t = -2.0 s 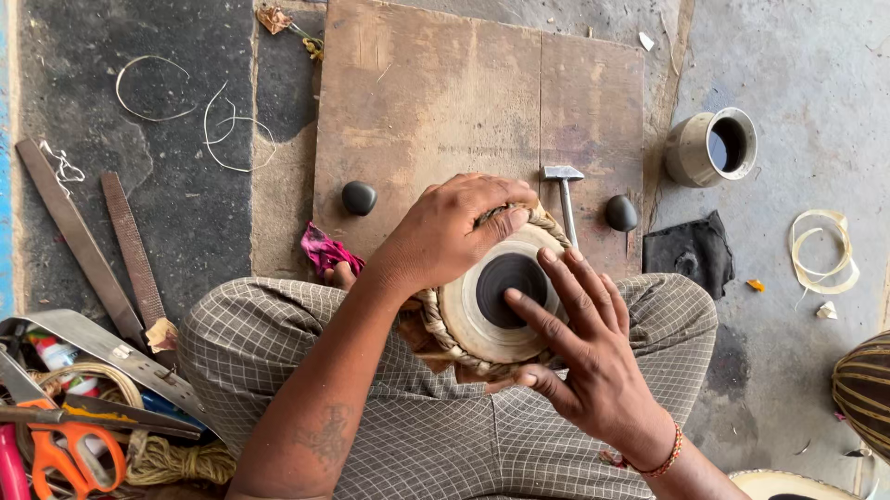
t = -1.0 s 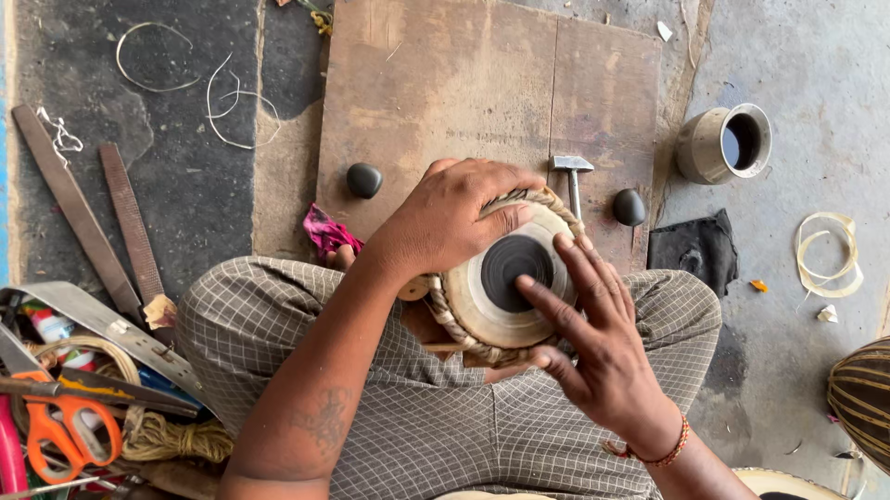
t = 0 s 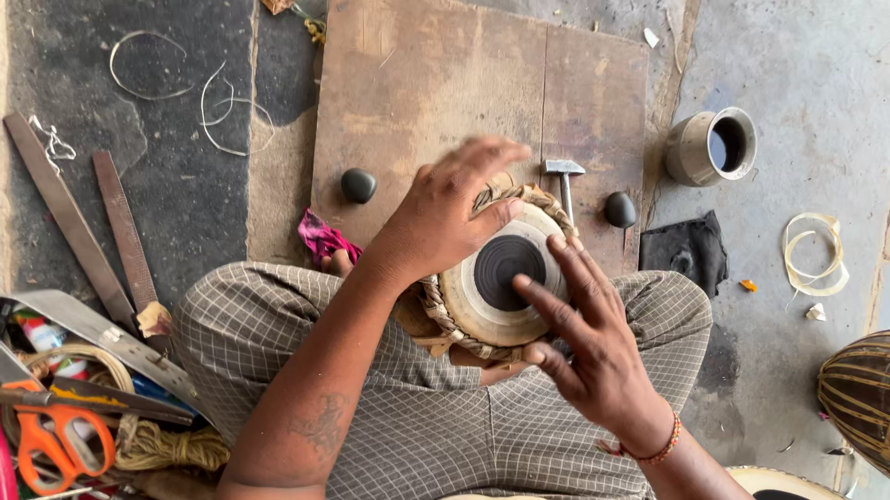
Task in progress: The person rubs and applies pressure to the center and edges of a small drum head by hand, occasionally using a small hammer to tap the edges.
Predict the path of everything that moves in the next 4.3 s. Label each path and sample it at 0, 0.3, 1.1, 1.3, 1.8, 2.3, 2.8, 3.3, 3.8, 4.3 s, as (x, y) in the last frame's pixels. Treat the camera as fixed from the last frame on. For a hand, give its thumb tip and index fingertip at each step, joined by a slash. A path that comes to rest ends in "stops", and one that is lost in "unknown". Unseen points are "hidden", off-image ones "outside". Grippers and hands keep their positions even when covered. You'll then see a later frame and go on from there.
left hand: (527, 202)/(531, 147) (524, 206)/(536, 180) (519, 212)/(539, 185) (522, 211)/(539, 186) (496, 201)/(485, 177) (516, 210)/(514, 188) (513, 204)/(507, 182) (493, 210)/(466, 196) (505, 212)/(506, 179) (505, 220)/(467, 180)
right hand: (523, 354)/(521, 277) (518, 334)/(512, 264) (518, 358)/(513, 282) (516, 341)/(512, 269) (517, 338)/(523, 264) (519, 342)/(519, 268) (490, 367)/(504, 289) (514, 349)/(523, 274) (494, 360)/(510, 286) (514, 343)/(536, 272)

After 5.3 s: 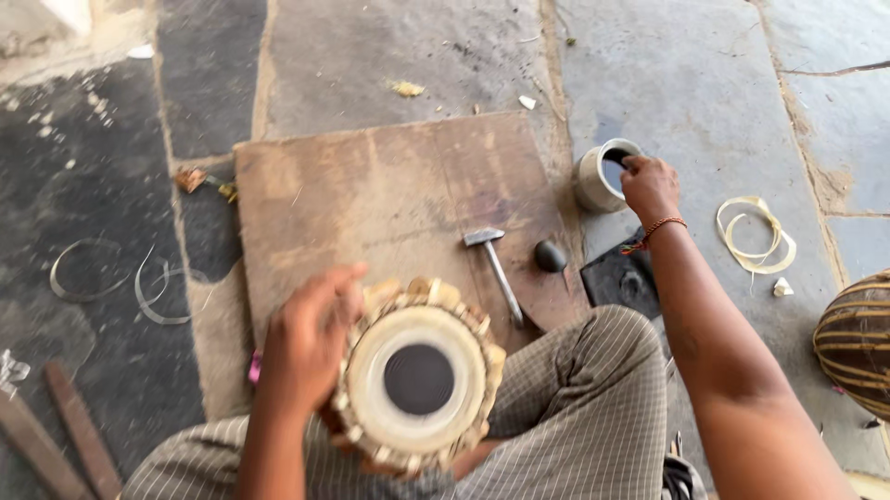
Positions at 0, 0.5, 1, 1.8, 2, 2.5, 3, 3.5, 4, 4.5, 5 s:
small tabla drum: (417, 379) (384, 375) (403, 377) (409, 340) (391, 332) (402, 375) (423, 343) (413, 368) (411, 369) (420, 381) (420, 381)
smooth black stone: (283, 316) (283, 316) (283, 316) (283, 316) (283, 316) (283, 316) (283, 316) (283, 316) (283, 316) (283, 316) (382, 407)
left hand: (357, 290)/(359, 272) (500, 388)/(485, 334) (500, 346)/(482, 297) (456, 345)/(455, 310) (512, 422)/(460, 354) (471, 320)/(443, 263) (411, 273)/(359, 261) (522, 372)/(494, 327) (533, 390)/(542, 335) (317, 267)/(272, 218) (291, 289)/(273, 260)
right hand: (624, 171)/(625, 157) (612, 166)/(635, 172) (680, 347)/(692, 349) (629, 449)/(637, 435) (642, 433)/(650, 420) (622, 461)/(627, 441) (611, 454)/(613, 435) (629, 484)/(637, 468) (616, 471)/(620, 453) (637, 490)/(631, 469) (633, 490)/(626, 463)

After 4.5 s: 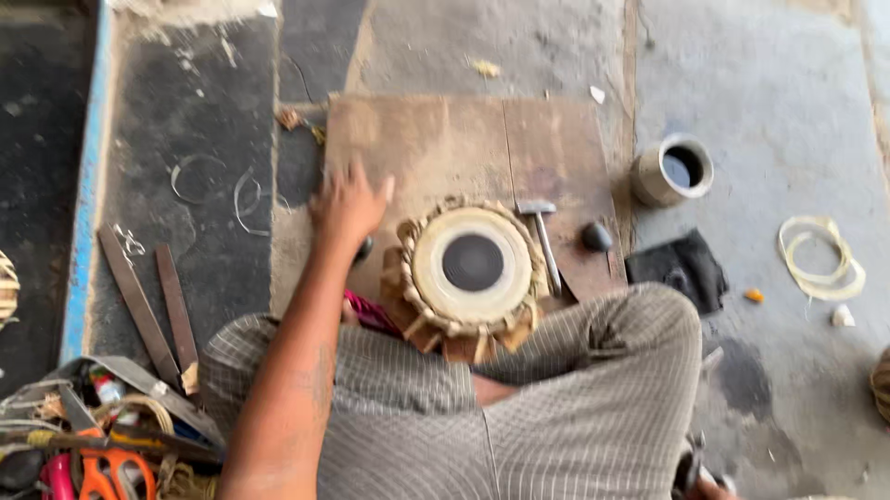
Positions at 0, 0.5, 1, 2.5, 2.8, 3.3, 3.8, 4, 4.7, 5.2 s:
small tabla drum: (469, 272) (469, 272) (469, 272) (488, 261) (500, 274) (471, 291) (456, 291) (455, 288) (486, 283) (498, 287)
smooth black stone: (363, 250) (437, 310) (594, 436) hidden hidden hidden hidden hidden hidden hidden
black cloth: (677, 269) (677, 269) (677, 269) (677, 269) (677, 269) (677, 269) (655, 284) (647, 276) (655, 271) (655, 271)
left hand: (390, 213)/(361, 168) (364, 232)/(354, 207) (564, 444)/(591, 384) (433, 257)/(431, 218) (457, 264)/(450, 220) (419, 271)/(422, 235) (404, 277)/(405, 242) (405, 274)/(405, 238) (421, 270)/(424, 233) (439, 264)/(441, 230)
right hand: (658, 477)/(654, 459) (655, 480)/(650, 454) (585, 364)/(545, 379) (454, 265)/(454, 229) (490, 257)/(492, 209) (675, 210)/(683, 210) (699, 284)/(706, 284) (671, 292)/(676, 290) (447, 302)/(448, 287) (445, 326)/(447, 304)

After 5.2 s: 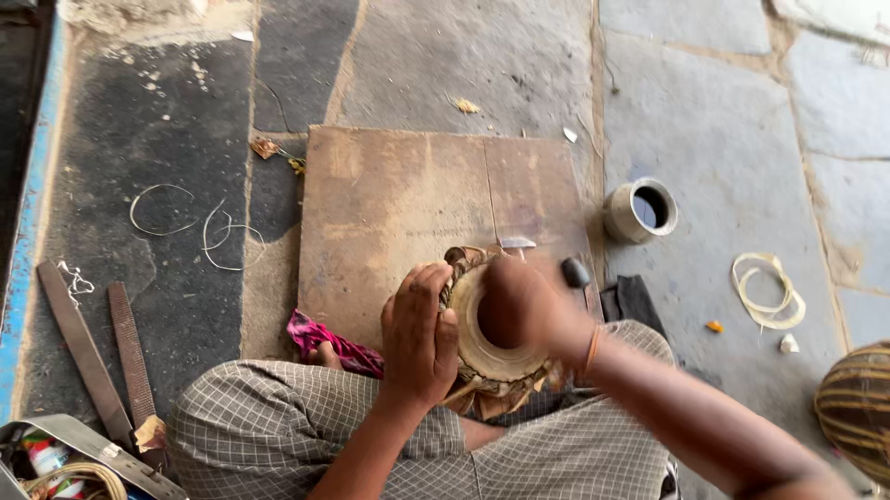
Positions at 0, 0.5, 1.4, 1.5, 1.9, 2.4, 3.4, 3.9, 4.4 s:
small tabla drum: (501, 322) (507, 320) (513, 297) (512, 324) (508, 302) (510, 288) (512, 317) (506, 314) (507, 308)
left hand: (444, 302)/(444, 263) (442, 304)/(446, 263) (448, 304)/(453, 266) (449, 309)/(454, 274) (444, 306)/(441, 269) (442, 296)/(430, 251) (448, 304)/(438, 259) (436, 300)/(427, 250) (441, 300)/(434, 251)
right hand: (449, 365)/(449, 339) (484, 351)/(469, 304) (459, 353)/(443, 288) (472, 304)/(466, 246) (471, 438)/(432, 386) (477, 419)/(454, 395) (482, 416)/(460, 392) (493, 361)/(482, 315) (485, 418)/(480, 395)

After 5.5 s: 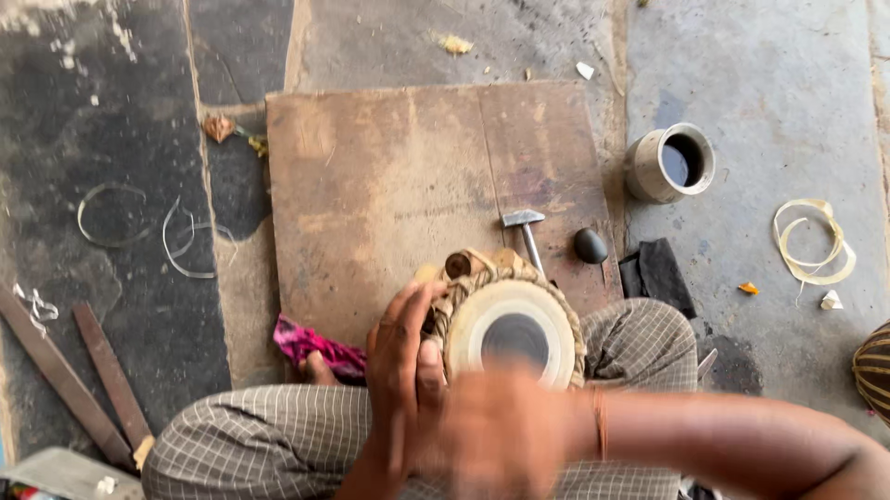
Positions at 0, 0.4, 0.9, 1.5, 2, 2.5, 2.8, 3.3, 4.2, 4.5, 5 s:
small tabla drum: (508, 336) (505, 360) (516, 337) (489, 339) (489, 343) (491, 341) (492, 341) (489, 354) (490, 360) (492, 354) (491, 367)
left hand: (431, 338)/(426, 281) (432, 339)/(432, 287) (435, 341)/(434, 285) (430, 278)/(445, 243) (458, 284)/(477, 259) (465, 289)/(486, 262) (461, 284)/(482, 258) (459, 282)/(477, 259) (462, 289)/(480, 266) (465, 284)/(484, 261) (465, 293)/(480, 270)
right hand: (487, 449)/(448, 408) (478, 378)/(466, 312) (489, 464)/(449, 407) (443, 452)/(418, 434) (463, 487)/(448, 425) (461, 491)/(446, 389) (451, 407)/(435, 362) (457, 450)/(441, 409) (457, 377)/(457, 297) (465, 475)/(429, 393) (489, 427)/(460, 353)

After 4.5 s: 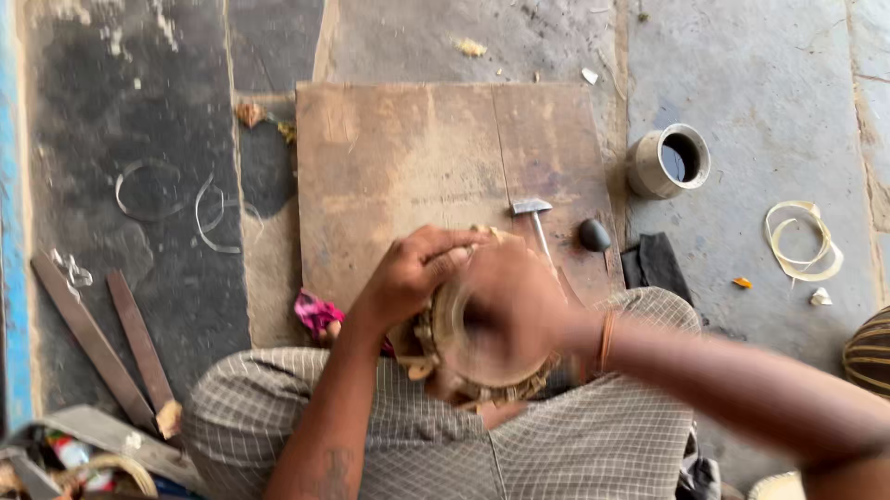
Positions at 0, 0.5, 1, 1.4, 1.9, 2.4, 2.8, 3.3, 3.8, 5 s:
small tabla drum: (487, 319) (487, 331) (484, 311) (484, 322) (485, 310) (485, 327) (490, 309) (473, 327) (481, 322) (474, 337)
right hand: (468, 426)/(431, 351) (488, 387)/(458, 318) (484, 419)/(459, 390) (491, 417)/(442, 375) (472, 397)/(426, 374) (449, 401)/(401, 383) (446, 408)/(404, 362) (450, 340)/(422, 286) (457, 311)/(443, 242) (450, 339)/(435, 269)

